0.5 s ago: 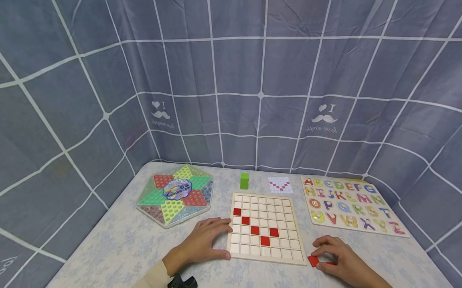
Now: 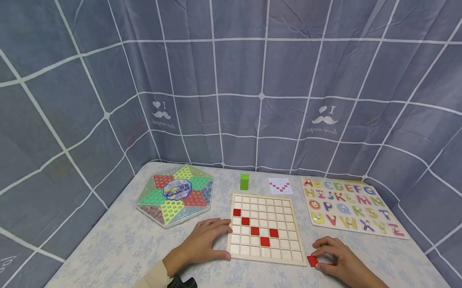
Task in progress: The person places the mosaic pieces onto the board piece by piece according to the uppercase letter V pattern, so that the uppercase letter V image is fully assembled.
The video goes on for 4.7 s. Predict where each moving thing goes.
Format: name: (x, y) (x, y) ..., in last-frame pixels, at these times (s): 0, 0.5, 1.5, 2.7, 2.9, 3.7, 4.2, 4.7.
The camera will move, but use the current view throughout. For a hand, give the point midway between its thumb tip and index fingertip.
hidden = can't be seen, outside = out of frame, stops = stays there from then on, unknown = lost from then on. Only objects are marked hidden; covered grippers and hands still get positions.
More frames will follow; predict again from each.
red square mosaic tile: (312, 261) (312, 260) (284, 225) stops
right hand: (312, 262) (312, 263) (282, 226) (281, 227) (281, 227) (280, 227) (293, 228) (324, 263)

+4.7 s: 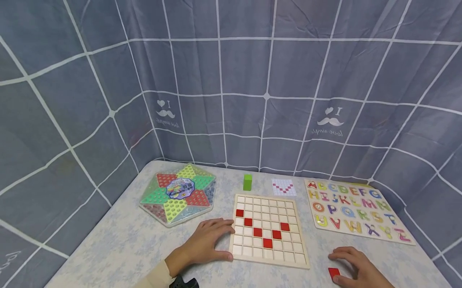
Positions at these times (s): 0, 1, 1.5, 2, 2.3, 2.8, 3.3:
red square mosaic tile: (334, 274) (333, 267) (330, 260) (304, 225) (292, 218) stops
right hand: (327, 267) (330, 270) (326, 261) (302, 228) (290, 221) stops

